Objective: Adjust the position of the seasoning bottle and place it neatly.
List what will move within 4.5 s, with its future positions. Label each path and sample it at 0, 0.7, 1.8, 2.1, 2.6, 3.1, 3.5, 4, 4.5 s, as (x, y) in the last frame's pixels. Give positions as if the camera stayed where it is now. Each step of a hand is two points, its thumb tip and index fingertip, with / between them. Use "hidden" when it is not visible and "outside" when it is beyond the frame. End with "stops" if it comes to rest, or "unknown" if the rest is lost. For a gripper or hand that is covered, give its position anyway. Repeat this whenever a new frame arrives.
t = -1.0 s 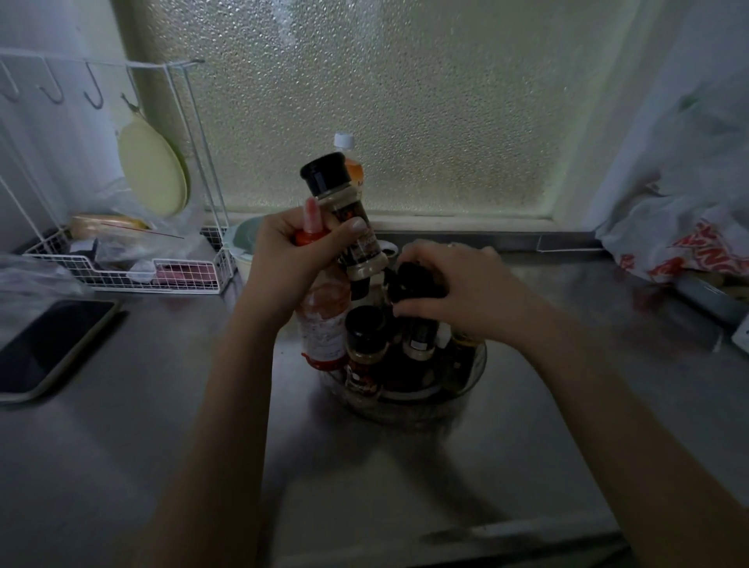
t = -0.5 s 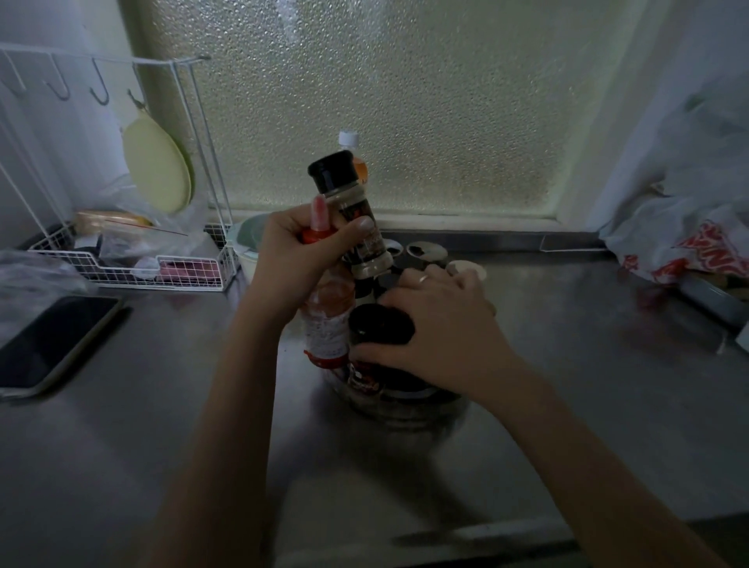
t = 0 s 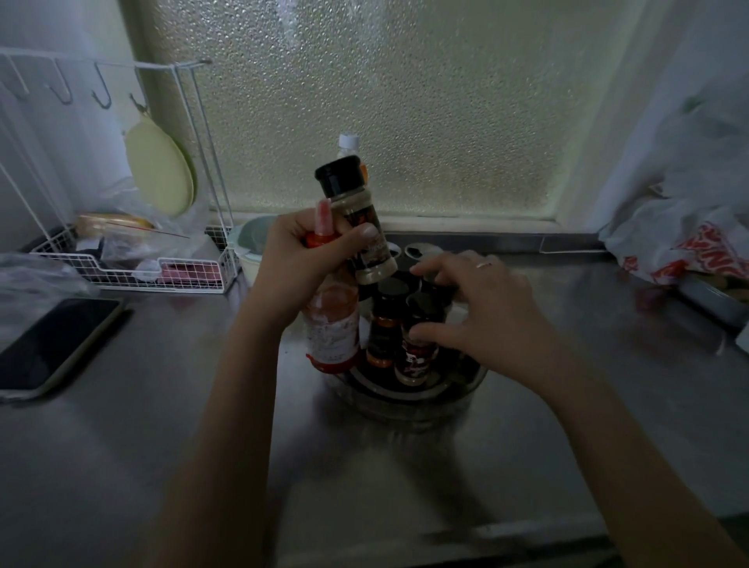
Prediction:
sauce bottle with red nozzle cap: (331, 300) (321, 285) (342, 299) (344, 293) (346, 284) (346, 293) (346, 296) (347, 302) (360, 305)
black-capped jar of pale seasoning: (357, 223) (429, 267) (376, 334) (371, 339) (371, 339) (371, 339) (371, 339) (386, 335) (400, 334)
black-capped spice jar with red-black label: (419, 340) (418, 349) (407, 355) (408, 351) (408, 351) (408, 351) (418, 356) (426, 342) (441, 340)
small gold-capped bottle: (468, 351) (468, 351) (468, 351) (482, 372) (447, 344) (458, 346) (482, 347) stops
round clear turntable tray: (404, 381) (404, 381) (404, 381) (404, 381) (405, 380) (410, 392) (417, 404) (418, 396) (427, 394)
left hand: (368, 233)/(364, 243) (311, 190)/(326, 208) (382, 257)/(371, 219) (381, 271)/(365, 242) (370, 322)/(373, 294) (342, 363)/(364, 306) (357, 374)/(357, 309) (357, 377)/(355, 311) (375, 395)/(359, 293)
right hand: (401, 327)/(408, 269) (403, 250)/(436, 218) (394, 339)/(401, 286) (464, 366)/(533, 321) (429, 356)/(463, 319) (439, 367)/(463, 367) (383, 392)/(438, 372) (379, 369)/(409, 370) (419, 400)/(447, 393)

